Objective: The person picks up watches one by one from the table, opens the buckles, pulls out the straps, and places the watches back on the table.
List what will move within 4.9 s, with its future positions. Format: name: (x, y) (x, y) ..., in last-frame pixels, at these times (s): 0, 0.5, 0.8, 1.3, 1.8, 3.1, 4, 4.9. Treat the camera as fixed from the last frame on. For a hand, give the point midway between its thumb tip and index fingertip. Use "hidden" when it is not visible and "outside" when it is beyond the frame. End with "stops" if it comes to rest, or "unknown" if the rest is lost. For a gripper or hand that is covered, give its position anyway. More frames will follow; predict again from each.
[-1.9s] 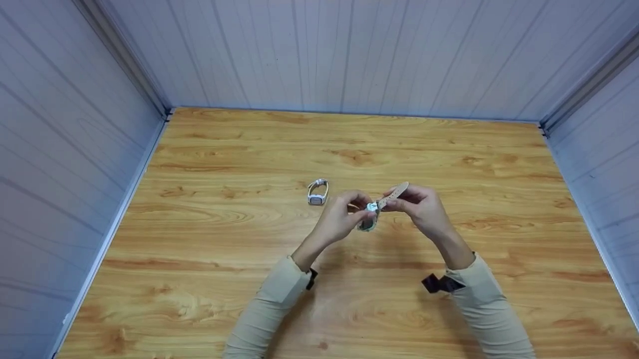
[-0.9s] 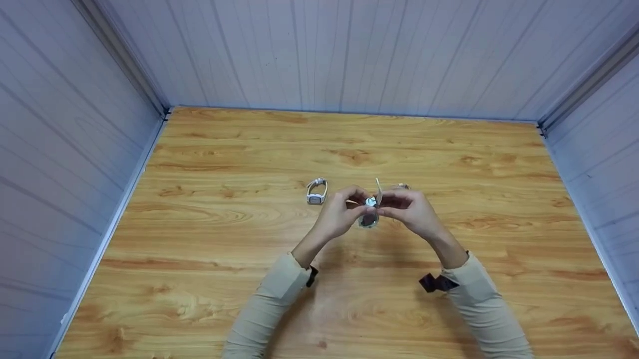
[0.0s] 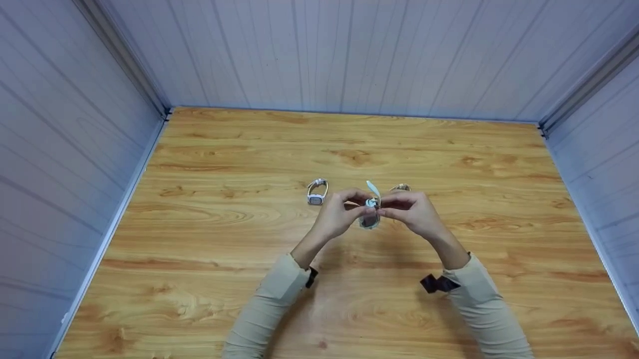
left hand: (371, 203) (370, 204) (370, 206) (369, 206) (362, 200) (351, 197) (348, 194) (346, 194)

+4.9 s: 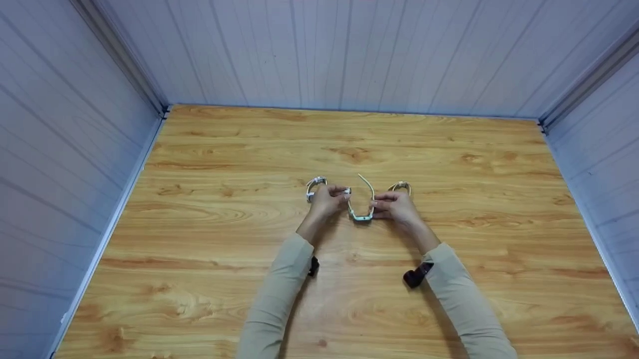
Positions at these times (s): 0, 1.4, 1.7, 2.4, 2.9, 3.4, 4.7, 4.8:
mint green wristwatch: (362, 215) (354, 204) stops
left hand: (346, 192) (343, 195) (347, 193) (370, 194) (378, 192) (384, 194) (389, 195) (389, 195)
right hand: (369, 200) (387, 196) (395, 192) (408, 191) (410, 194) stops

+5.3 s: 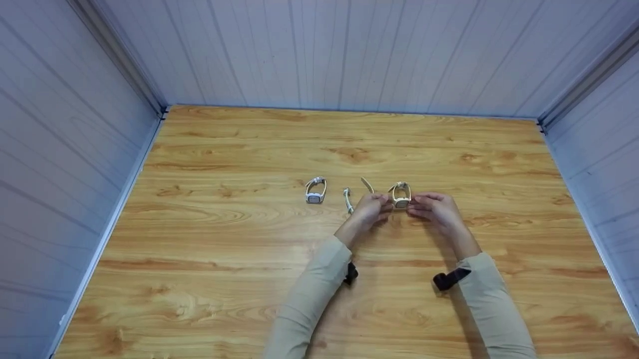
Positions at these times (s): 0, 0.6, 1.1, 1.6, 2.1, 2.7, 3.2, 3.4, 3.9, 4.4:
cream wristwatch: (401, 197) (396, 194) (386, 192) (378, 193) (373, 194) (373, 195) (372, 199) stops
left hand: (387, 196) (382, 194) (371, 191) (364, 191) (357, 193) (360, 192) (362, 198) stops
right hand: (409, 195) (406, 193) (395, 190) (387, 191) (380, 192) stops

